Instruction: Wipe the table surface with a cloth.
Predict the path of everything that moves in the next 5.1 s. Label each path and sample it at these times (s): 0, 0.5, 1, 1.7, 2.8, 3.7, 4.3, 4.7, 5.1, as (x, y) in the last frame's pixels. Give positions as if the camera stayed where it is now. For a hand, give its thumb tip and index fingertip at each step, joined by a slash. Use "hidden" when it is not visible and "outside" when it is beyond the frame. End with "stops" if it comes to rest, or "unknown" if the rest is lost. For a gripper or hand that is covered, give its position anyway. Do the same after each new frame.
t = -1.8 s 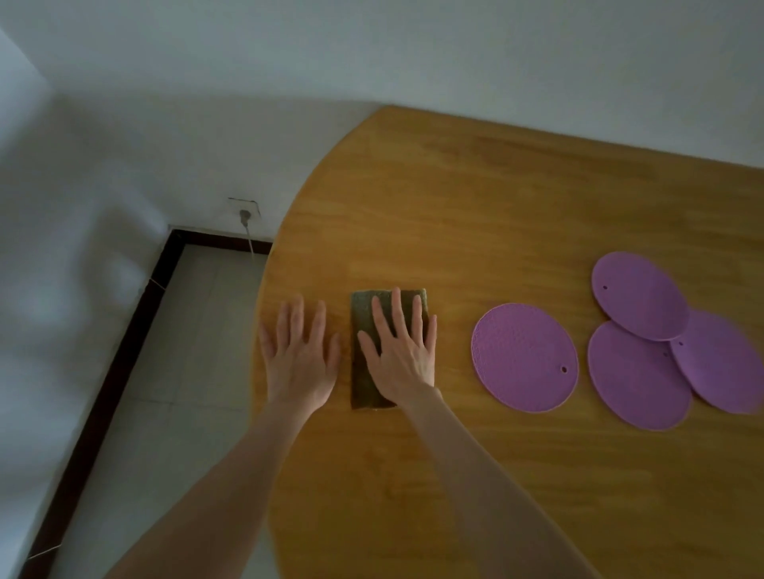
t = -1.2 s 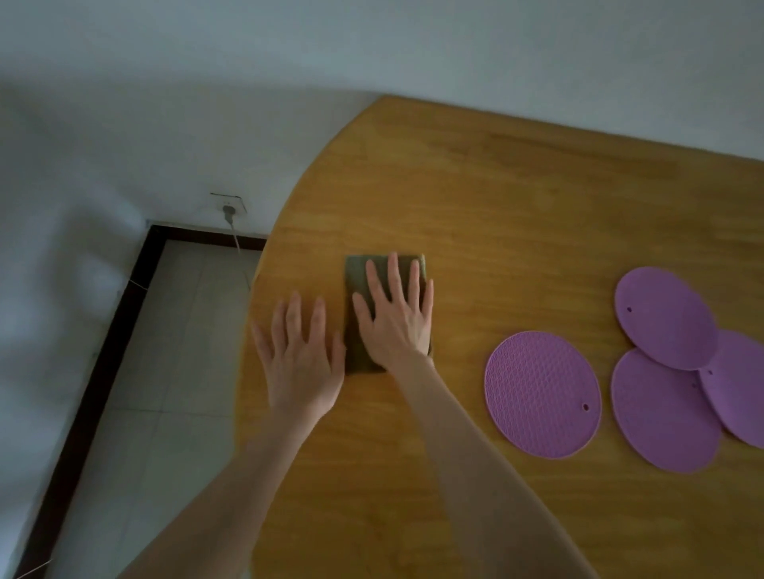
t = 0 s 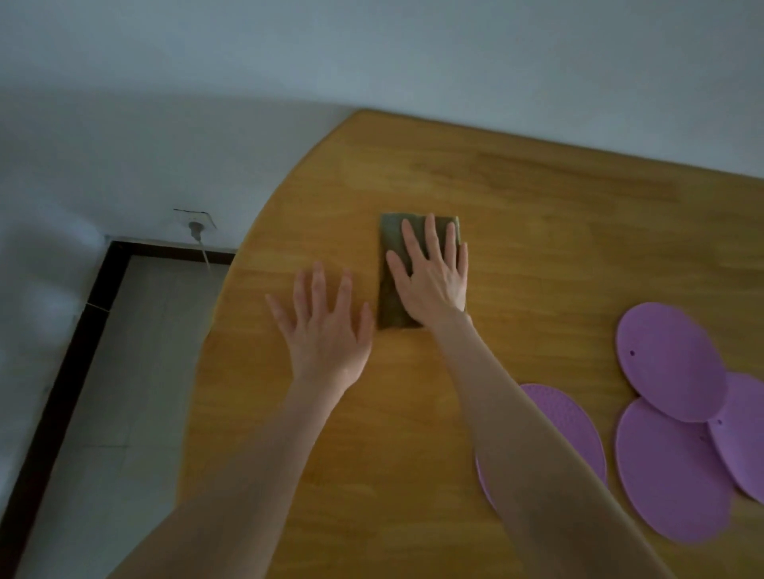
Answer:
folded olive-green cloth: (420, 271) (475, 239) (508, 263) (535, 223) (503, 313) (377, 381) (366, 408) (369, 468) (387, 536)
left hand: (368, 301)/(343, 265) (377, 298)/(349, 266) (377, 299)/(348, 269) (456, 289)/(431, 261) (439, 300)/(416, 271) (301, 412)/(274, 370) (254, 518)/(238, 473) (262, 533)/(241, 481) outside/(253, 537)
right hand: (392, 251)/(408, 217) (453, 217)/(473, 193) (487, 244)/(510, 219) (517, 203)/(531, 180) (484, 293)/(508, 263) (341, 369)/(355, 321) (326, 395)/(344, 343) (328, 455)/(345, 398) (343, 522)/(358, 458)

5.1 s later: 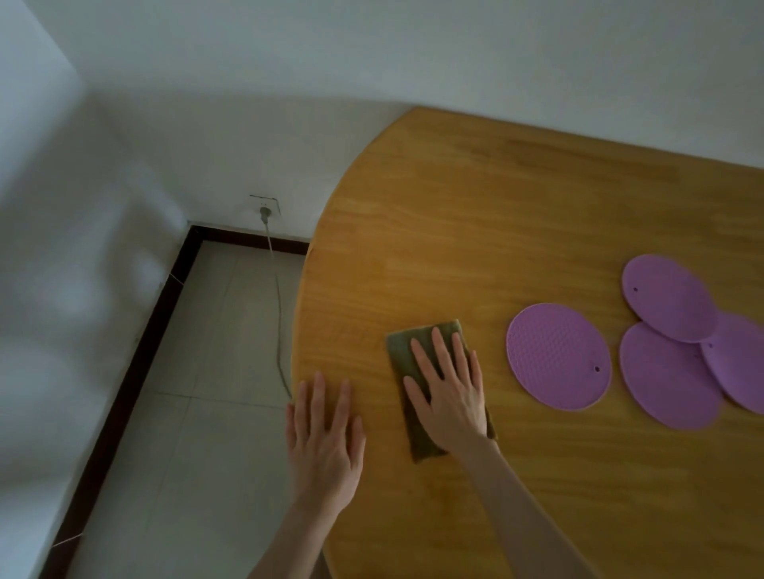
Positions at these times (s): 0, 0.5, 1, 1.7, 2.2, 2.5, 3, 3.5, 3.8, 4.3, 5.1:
folded olive-green cloth: (439, 388) (452, 418) (454, 469) (454, 489) (474, 484) (538, 519) (552, 490) (616, 485) (631, 483) (652, 520) (726, 519)
left hand: (358, 414)/(343, 383) (373, 463)/(353, 427) (384, 519)/(362, 479) (395, 556)/(357, 513) (397, 554)/(364, 510) (462, 550)/(432, 500) (490, 541)/(453, 492) (562, 512)/(529, 465) (566, 509)/(528, 462) (569, 513)/(530, 468) (630, 547)/(590, 498)
right hand: (409, 374)/(417, 338) (423, 402)/(432, 361) (419, 455)/(426, 407) (420, 482)/(417, 430) (441, 473)/(445, 423) (506, 497)/(513, 450) (525, 468)/(528, 424) (586, 471)/(588, 427) (602, 464)/(602, 420) (619, 502)/(620, 456) (700, 493)/(698, 450)

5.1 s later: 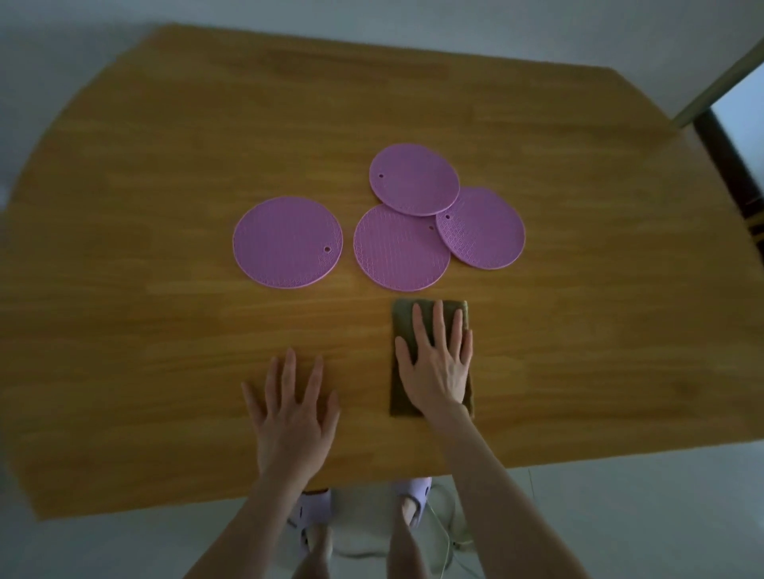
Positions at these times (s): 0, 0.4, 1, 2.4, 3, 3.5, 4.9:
folded olive-green cloth: (431, 357) (488, 343) (497, 355) (566, 346) (605, 283) (596, 245) (566, 185)
left hand: (333, 393)/(315, 363) (417, 382)/(391, 356) (455, 371)/(422, 347) (517, 339)/(493, 310) (547, 277)/(516, 254) (540, 255)/(505, 237) (524, 205)/(494, 188)
right hand: (401, 337)/(419, 305) (461, 323)/(475, 293) (467, 346)/(469, 312) (537, 325)/(545, 301) (580, 264)/(585, 241) (575, 229)/(580, 207) (547, 170)/(555, 151)

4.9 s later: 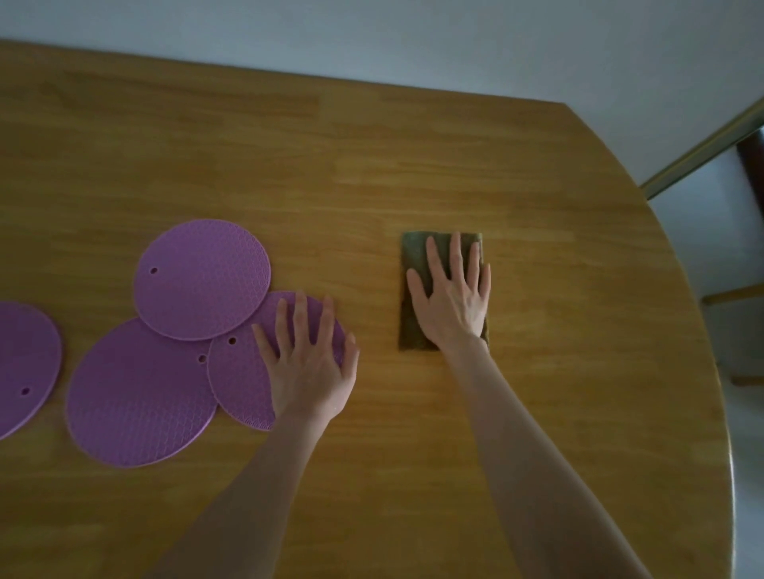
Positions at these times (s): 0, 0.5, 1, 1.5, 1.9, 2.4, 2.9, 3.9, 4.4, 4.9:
folded olive-green cloth: (442, 291) (423, 275) (408, 255) (382, 213) (437, 264) (484, 286) (522, 282) (626, 408) (634, 487) (654, 559)
left hand: (351, 333)/(325, 296) (350, 336)/(325, 303) (352, 336)/(327, 304) (350, 336)/(327, 303) (348, 335)/(326, 305) (350, 332)/(320, 294) (464, 385)/(439, 342) (504, 460)/(477, 410) (508, 476)/(479, 418) (562, 565)/(527, 498)
right hand: (412, 271)/(435, 238) (386, 258)/(411, 224) (371, 242)/(391, 207) (347, 199)/(365, 167) (402, 248)/(423, 215) (451, 266)/(471, 233) (493, 262)/(513, 232) (598, 383)/(625, 349) (601, 461)/(627, 416) (620, 527)/(649, 479)

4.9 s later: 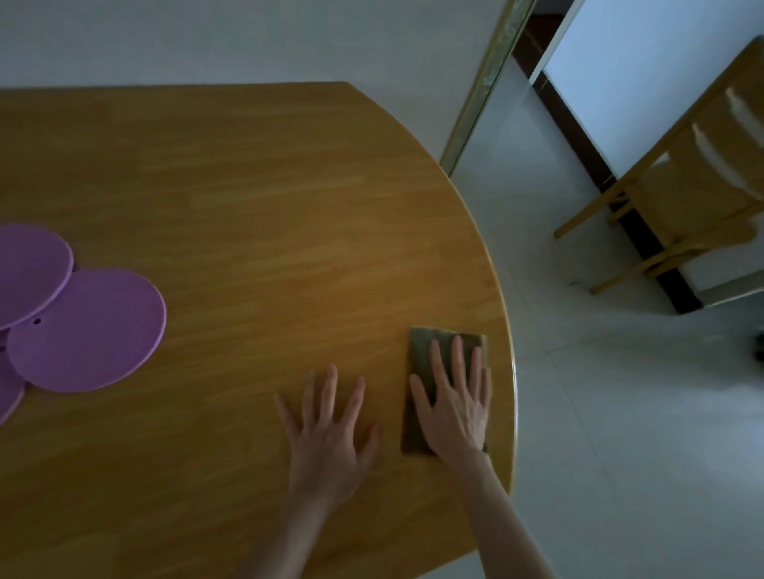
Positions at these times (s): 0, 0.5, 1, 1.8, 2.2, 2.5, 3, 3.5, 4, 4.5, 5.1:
folded olive-green cloth: (445, 392) (453, 420) (438, 448) (323, 474) (239, 478) (241, 470) (145, 523) (86, 488) (70, 482) outside outside
left hand: (378, 421)/(355, 386) (376, 423)/(355, 381) (346, 477)/(326, 433) (227, 532)/(211, 483) (159, 547)/(146, 493) (59, 578)/(48, 523) outside/(47, 527) outside outside outside outside
right hand: (413, 375)/(438, 337) (419, 400)/(445, 360) (402, 426)/(430, 382) (280, 461)/(312, 408) (190, 475)/(228, 410) (196, 461)/(240, 406) (89, 521)/(143, 448) (18, 494)/(78, 420) (13, 486)/(63, 417) outside outside

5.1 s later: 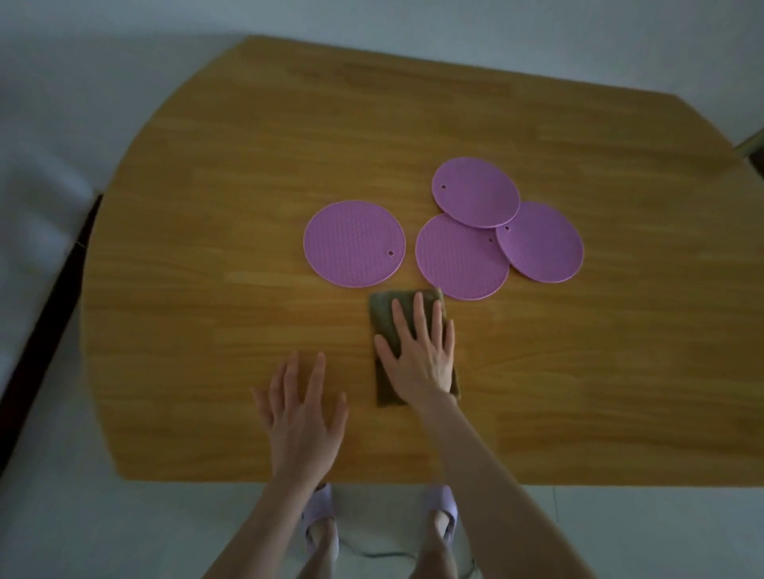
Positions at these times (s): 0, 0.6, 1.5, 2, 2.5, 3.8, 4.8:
folded olive-green cloth: (412, 346) (399, 362) (401, 428) (320, 411) (241, 386) (198, 353) (169, 389)
left hand: (342, 391)/(320, 357) (305, 396)/(283, 362) (246, 420)/(217, 389) (246, 420)/(224, 391) (158, 416)/(154, 381) (139, 300)/(154, 274) (175, 267)/(175, 236)
right hand: (380, 336)/(398, 301) (368, 350)/(397, 314) (364, 416)/(395, 377) (281, 406)/(310, 364) (200, 382)/(235, 339) (164, 342)/(203, 309) (132, 384)/(175, 346)

